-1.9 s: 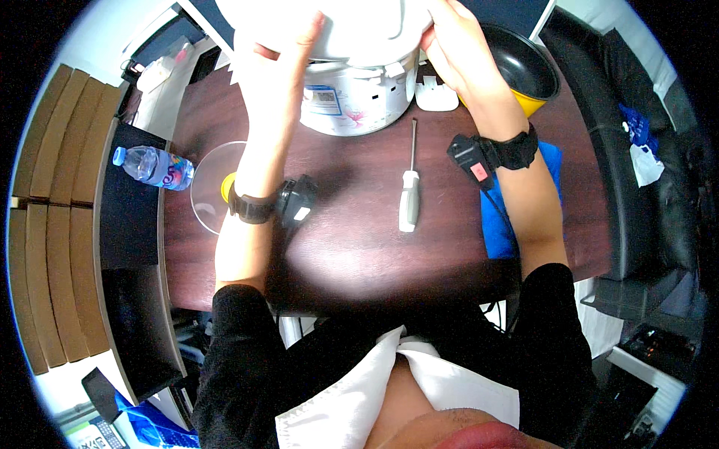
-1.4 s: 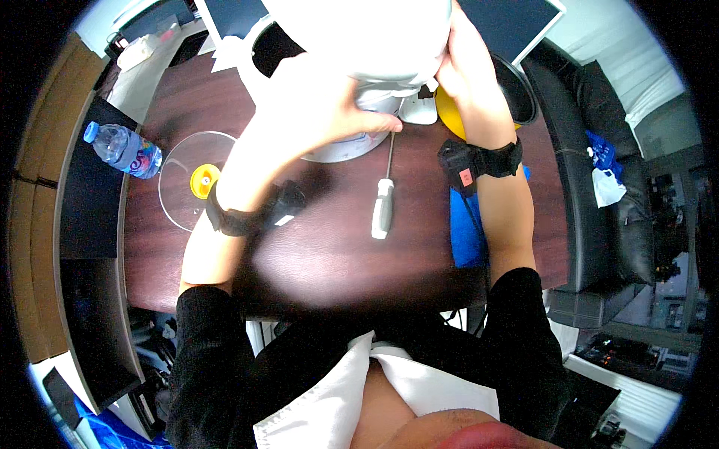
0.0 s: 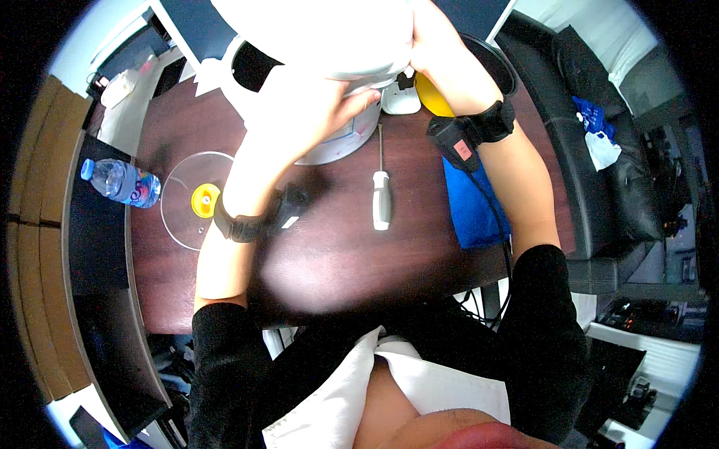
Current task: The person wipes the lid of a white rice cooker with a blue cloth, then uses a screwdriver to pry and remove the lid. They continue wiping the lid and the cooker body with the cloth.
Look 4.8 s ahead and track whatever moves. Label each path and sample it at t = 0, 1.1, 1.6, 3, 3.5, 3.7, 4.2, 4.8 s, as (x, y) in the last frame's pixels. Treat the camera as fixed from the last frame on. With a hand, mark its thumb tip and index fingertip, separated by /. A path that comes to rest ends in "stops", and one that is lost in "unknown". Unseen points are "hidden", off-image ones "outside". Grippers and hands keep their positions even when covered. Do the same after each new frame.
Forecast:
white rice cooker lid: (331, 34) outside (378, 37) (420, 96) (304, 45) (360, 81) (440, 167) (444, 165)
blue cloth: (477, 202) (477, 202) (477, 202) (477, 202) (477, 202) (481, 195) (563, 187) (479, 188)
left hand: (372, 99)/(349, 71) (363, 100)/(329, 81) (369, 100)/(351, 63) (326, 40)/(330, 24) (226, 24)/(224, 22) (283, 46)/(273, 41) (412, 143)/(406, 148) (423, 145)/(417, 125)
right hand: outside outside outside (418, 136)/(404, 124) (480, 164)/(498, 140) (476, 158)/(496, 135) (570, 168)/(571, 152) (471, 218)/(463, 196)

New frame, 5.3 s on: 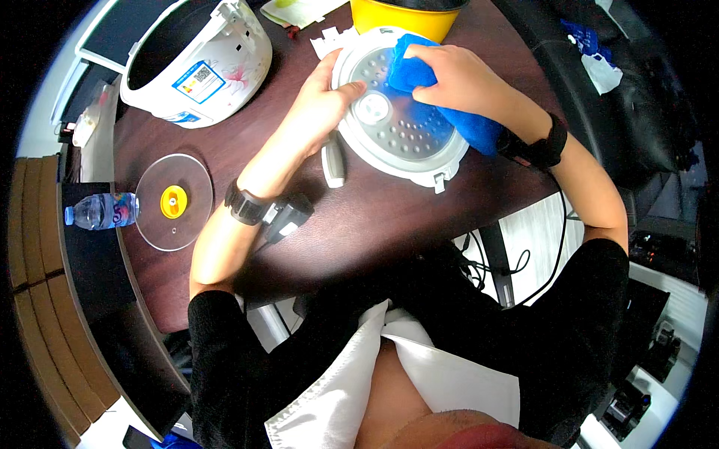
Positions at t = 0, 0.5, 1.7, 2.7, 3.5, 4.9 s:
white rice cooker lid: (401, 108) (400, 108) (396, 106) (401, 116) (403, 110) (364, 82)
blue cloth: (438, 94) (435, 132) (454, 82) (402, 93) (438, 131) (440, 116)
left hand: (369, 82)/(361, 54) (369, 85)/(356, 58) (357, 83)/(349, 57) (339, 63)/(357, 65) (354, 74)/(369, 72) (327, 71)/(319, 49)
right hand: (416, 91)/(410, 68) (422, 173)/(409, 150) (450, 79)/(441, 46) (399, 104)/(363, 82) (429, 196)/(403, 187) (435, 123)/(427, 95)

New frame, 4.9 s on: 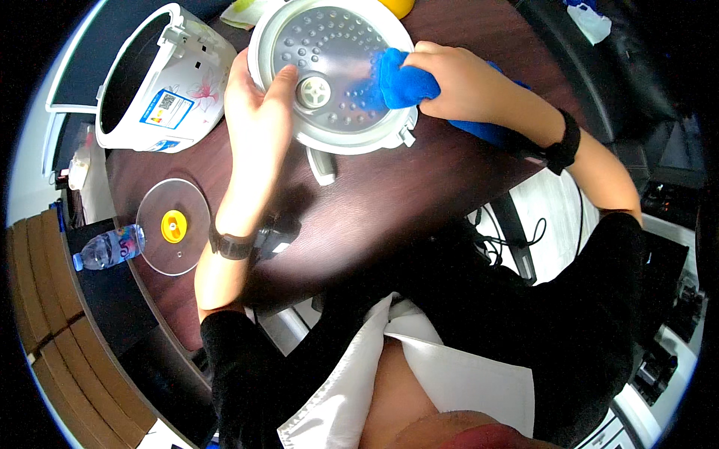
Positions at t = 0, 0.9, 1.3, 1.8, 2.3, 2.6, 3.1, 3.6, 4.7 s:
white rice cooker lid: (333, 70) (347, 60) (349, 63) (344, 58) (329, 57) (331, 63) (333, 72) (335, 73) (317, 105)
blue cloth: (421, 90) (377, 162) (433, 123) (447, 62) (428, 109) (419, 143) (443, 93) (416, 144) (354, 28)
left hand: (290, 67)/(277, 46) (297, 65)/(274, 35) (303, 64)/(274, 28) (304, 65)/(272, 17) (290, 62)/(255, 27) (286, 65)/(260, 35) (284, 66)/(272, 51) (288, 66)/(276, 50) (273, 60)/(258, 18)
right hand: (422, 97)/(408, 69) (374, 173)/(346, 136) (433, 132)/(418, 109) (443, 59)/(430, 30) (425, 116)/(407, 84) (422, 154)/(396, 122) (442, 107)/(425, 79) (420, 161)/(392, 130) (342, 37)/outside

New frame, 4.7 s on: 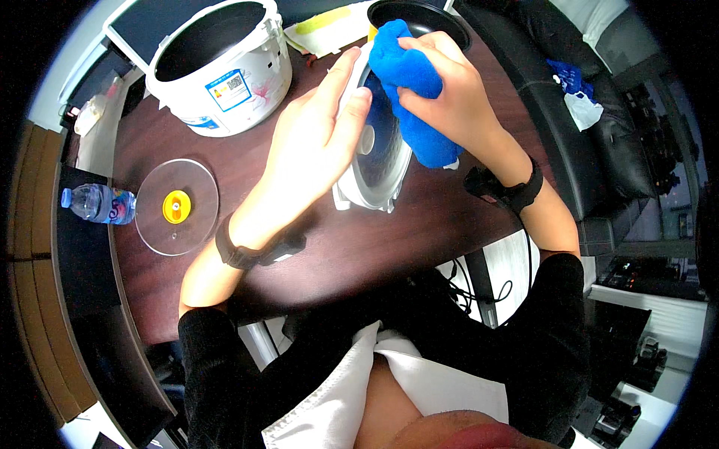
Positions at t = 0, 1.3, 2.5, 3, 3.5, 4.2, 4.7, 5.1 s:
white rice cooker lid: (376, 137) (360, 158) (366, 125) (371, 126) (364, 131) (243, 178) (243, 184) (254, 178)
blue cloth: (413, 90) (378, 132) (432, 124) (423, 193) (428, 183) (464, 154) (465, 147) (465, 147)
screwdriver with gray and white handle: (357, 189) (357, 189) (357, 189) (357, 189) (357, 189) (357, 189) (332, 170) (336, 168)
left hand: (365, 90)/(353, 52) (300, 78)/(339, 45) (342, 107)/(355, 47) (347, 106)/(352, 48) (339, 106)/(336, 51) (173, 193)/(172, 146) (184, 192)/(174, 148) (225, 186)/(197, 120)
right hand: (401, 92)/(399, 45) (388, 160)/(364, 103) (417, 132)/(415, 100) (409, 210)/(393, 185) (425, 199)/(403, 157) (429, 137)/(435, 102) (329, 169)/(362, 174) (342, 169)/(367, 169)

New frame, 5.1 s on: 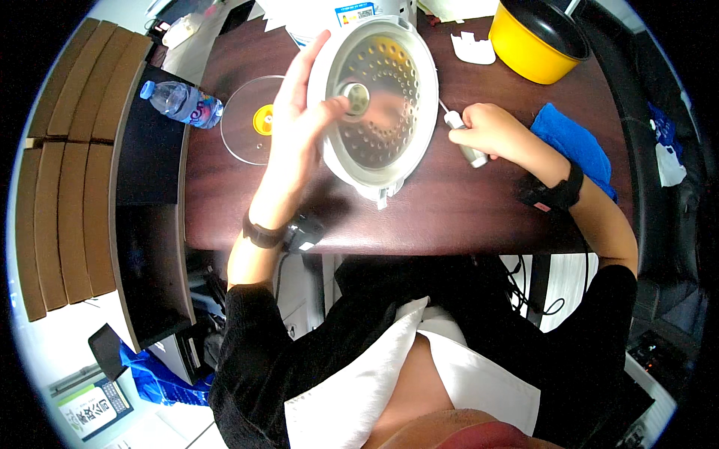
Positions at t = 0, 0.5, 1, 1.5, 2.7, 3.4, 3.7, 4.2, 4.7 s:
white rice cooker lid: (374, 103) (423, 82) (449, 51) (452, 46) (455, 52) (454, 63) (460, 67) (465, 75) (478, 74)
screwdriver with gray and white handle: (455, 121) (537, 103) (560, 61) (557, 60) (562, 64) (570, 73) (573, 77) (587, 80) (605, 74)
left hand: (345, 100)/(325, 35) (421, 75)/(412, 4) (450, 51)/outside (451, 55)/outside (450, 69)/(443, 1) (441, 84)/(465, 12) (446, 89)/(478, 19) (450, 99)/(488, 28) (469, 104)/(494, 34)
right hand: (449, 130)/(471, 139) (547, 119)/(551, 103) (570, 78)/(576, 63) (572, 79)/(572, 59) (578, 79)/(580, 61) (572, 95)/(589, 77) (574, 98)/(591, 79) (595, 101)/(606, 84) (616, 92)/(624, 83)

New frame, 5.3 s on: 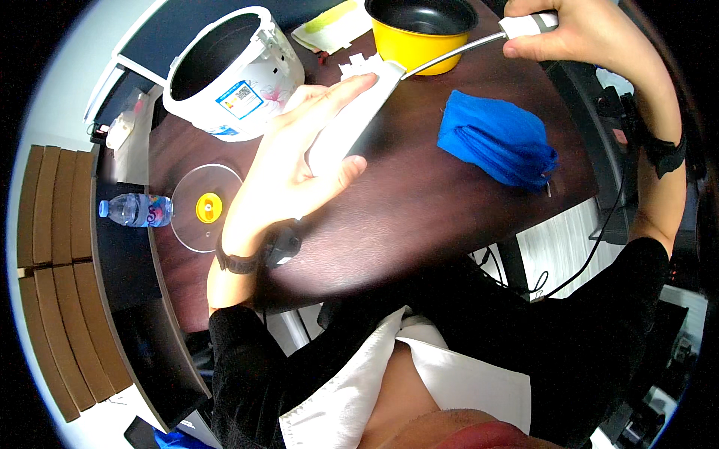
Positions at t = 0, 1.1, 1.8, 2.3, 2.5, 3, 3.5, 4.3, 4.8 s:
white rice cooker lid: (353, 126) (336, 117) (331, 117) (332, 118) (333, 119) (343, 119) (340, 121) stops
screwdriver with gray and white handle: (497, 36) (473, 98) (470, 97) (469, 96) (466, 98) (463, 121) (453, 104) (444, 99) (435, 113)
left hand: (359, 168)/(372, 81) (330, 151)/(329, 66) (327, 147)/(321, 65) (328, 153)/(331, 68) (327, 156)/(334, 69) (331, 163)/(351, 76) (326, 164)/(352, 76) (326, 159)/(340, 74) (324, 158)/(327, 74)
right hand: (512, 56)/(520, 38) (478, 120)/(490, 93) unknown

